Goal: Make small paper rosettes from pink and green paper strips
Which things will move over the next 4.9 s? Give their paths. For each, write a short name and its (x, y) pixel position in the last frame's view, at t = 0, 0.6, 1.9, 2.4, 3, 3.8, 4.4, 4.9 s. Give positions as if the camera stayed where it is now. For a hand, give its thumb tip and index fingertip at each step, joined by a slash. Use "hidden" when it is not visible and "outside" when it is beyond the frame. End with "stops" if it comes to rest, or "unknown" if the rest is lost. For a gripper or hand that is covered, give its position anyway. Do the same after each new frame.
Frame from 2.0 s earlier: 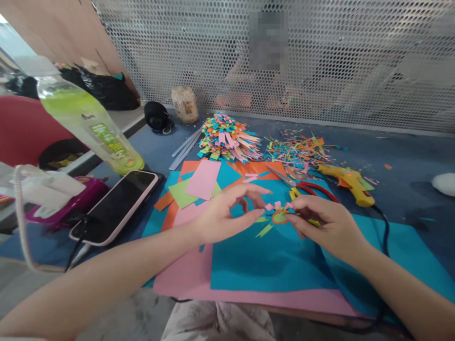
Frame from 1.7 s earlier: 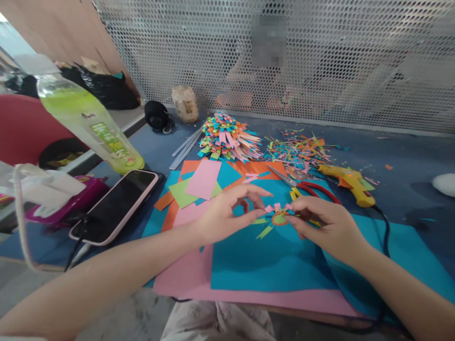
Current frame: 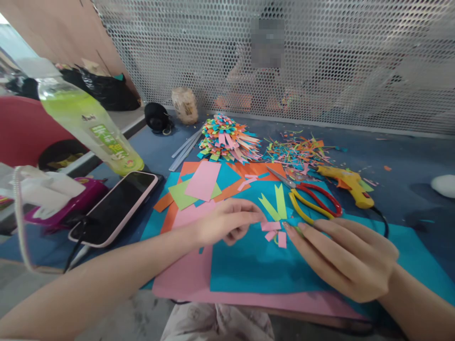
small pink and green paper rosette: (279, 225) (278, 225) (273, 227) (274, 227) (282, 211) (278, 229) (289, 218) (288, 215)
left hand: (266, 215)/(260, 222) (274, 236)/(266, 236) (268, 226)/(261, 229) (272, 224)/(261, 230) (259, 204)/(263, 190) (262, 214)/(267, 203) (259, 204)/(260, 195) (256, 200)/(260, 196)
right hand: (304, 246)/(284, 240) (299, 248)/(281, 244) (295, 251)/(278, 240) (292, 250)/(279, 239) (287, 216)/(282, 207) (280, 234)/(271, 222) (294, 226)/(282, 211) (291, 220)/(283, 206)

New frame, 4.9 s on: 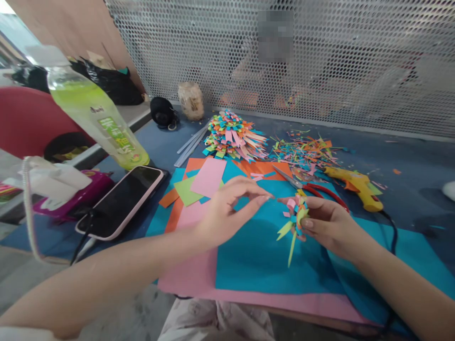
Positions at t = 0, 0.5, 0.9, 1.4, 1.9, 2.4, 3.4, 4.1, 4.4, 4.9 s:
small pink and green paper rosette: (298, 216) (295, 218) (294, 225) (293, 231) (291, 219) (286, 218) (291, 239) (279, 248) (285, 241) (298, 220)
left hand: (266, 200)/(270, 195) (271, 211)/(271, 191) (272, 209)/(275, 205) (261, 198)/(264, 196) (275, 212)/(276, 206) (276, 216)/(280, 208) (275, 216)/(273, 193) (278, 226)/(272, 187) (274, 218)/(269, 180) (262, 189)/(270, 192)
right hand: (301, 221)/(292, 206) (296, 224)/(289, 211) (296, 232)/(279, 208) (293, 238)/(272, 204) (290, 226)/(289, 218) (283, 226)/(279, 212) (293, 247)/(273, 201) (283, 254)/(264, 204) (288, 247)/(273, 200) (298, 229)/(289, 197)

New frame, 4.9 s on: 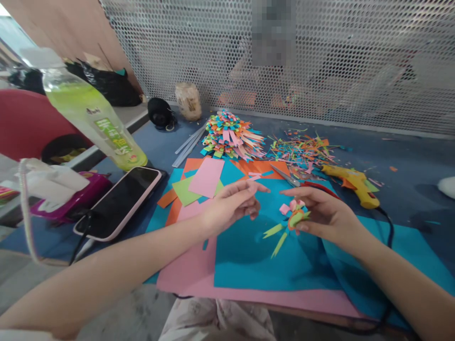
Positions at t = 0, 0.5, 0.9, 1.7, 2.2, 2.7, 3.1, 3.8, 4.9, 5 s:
small pink and green paper rosette: (294, 217) (290, 212) (286, 212) (283, 215) (288, 210) (283, 215) (283, 213) (294, 194) (281, 218) (281, 218)
left hand: (259, 187)/(266, 190) (272, 219)/(279, 190) (272, 217)/(276, 190) (273, 219)/(277, 194) (268, 200)/(267, 183) (272, 216)/(276, 190) (271, 216)/(278, 191) (262, 199)/(265, 181) (272, 213)/(259, 188) (271, 213)/(259, 187)
right hand: (295, 227)/(285, 195) (291, 220)/(285, 194) (288, 216)/(282, 194) (286, 219)/(283, 198) (289, 214)/(289, 200) (288, 219)/(286, 205) (287, 218)/(287, 203) (294, 200)/(298, 191) (295, 220)/(288, 224) (295, 219)/(288, 223)

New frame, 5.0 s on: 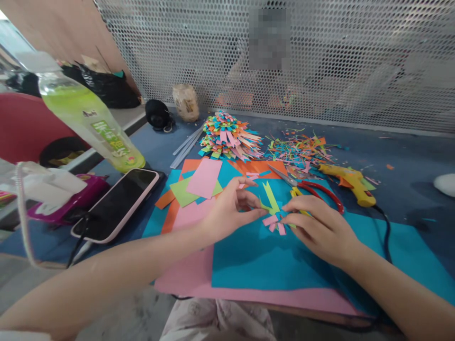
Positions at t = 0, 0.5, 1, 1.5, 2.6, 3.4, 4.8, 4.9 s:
small pink and green paper rosette: (277, 217) (276, 216) (276, 217) (276, 207) (284, 233) stops
short pink paper strip: (286, 212) (286, 212) (286, 212) (286, 212) (286, 212) (285, 213) (296, 225) (294, 227)
left hand: (267, 212)/(256, 187) (268, 213)/(258, 186) (265, 211)/(258, 183) (257, 194)/(247, 176) (258, 198)/(257, 188) (245, 180)/(246, 171) (258, 199)/(262, 189) (258, 198)/(262, 187)
right hand: (291, 218)/(284, 223) (291, 213)/(285, 219) (291, 218)/(283, 222) (286, 209)/(278, 207) (323, 181)/(338, 175) (287, 214)/(276, 205) (294, 220)/(295, 224) (294, 225)/(296, 229)

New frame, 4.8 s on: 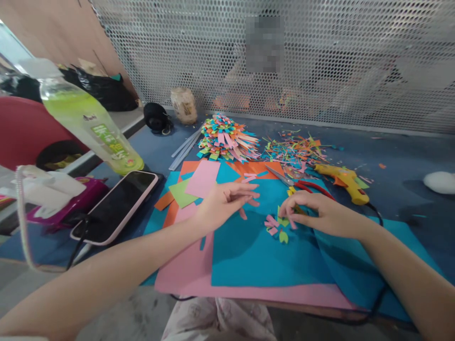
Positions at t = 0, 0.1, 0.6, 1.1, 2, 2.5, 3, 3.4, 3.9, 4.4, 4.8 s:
short pink paper strip: (292, 223) (290, 224) (287, 223) (286, 222) (291, 210) hidden hidden hidden (269, 197) (260, 190) (259, 190)
yellow hot glue gun: (345, 178) (345, 178) (345, 178) (345, 178) (345, 178) (345, 178) (345, 178) (345, 178) (340, 174) (356, 160) (334, 144)
left hand: (256, 198)/(259, 188) (256, 197)/(259, 187) (249, 206)/(260, 191) (260, 214)/(266, 196) (339, 340)/(368, 324) (282, 222)/(279, 200) (278, 225)/(283, 212) (277, 225)/(278, 204) (270, 200)/(268, 201) (266, 192)/(261, 197) (264, 193)/(261, 198)
right hand: (291, 218)/(292, 222) (290, 223)/(292, 227) (289, 221)/(289, 223) (290, 217)/(287, 218) (290, 203)/(288, 207) (288, 213)/(288, 215) (281, 223)/(283, 225) (286, 221)/(276, 223) (324, 173)/(339, 169) (348, 167)/(372, 169) (326, 171)/(356, 143)

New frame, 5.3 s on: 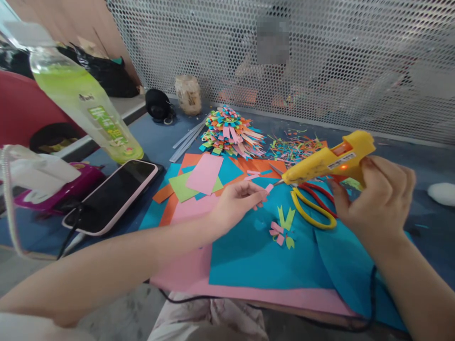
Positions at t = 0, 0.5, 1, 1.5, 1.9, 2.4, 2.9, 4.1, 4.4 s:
small pink and green paper rosette: (282, 232) (282, 232) (282, 232) (282, 232) (282, 232) (282, 232) (282, 232) (284, 218) (297, 196)
yellow hot glue gun: (338, 159) (333, 160) (334, 161) (330, 161) (336, 151) (348, 179) (357, 184) stops
right hand: (325, 185)/(368, 155) (328, 187)/(364, 158) (326, 187)/(365, 159) (323, 183)/(356, 157) (330, 176)/(356, 152) (336, 176)/(354, 180) (296, 238)/(289, 203) (290, 224)/(284, 222) (306, 190)/(303, 192)

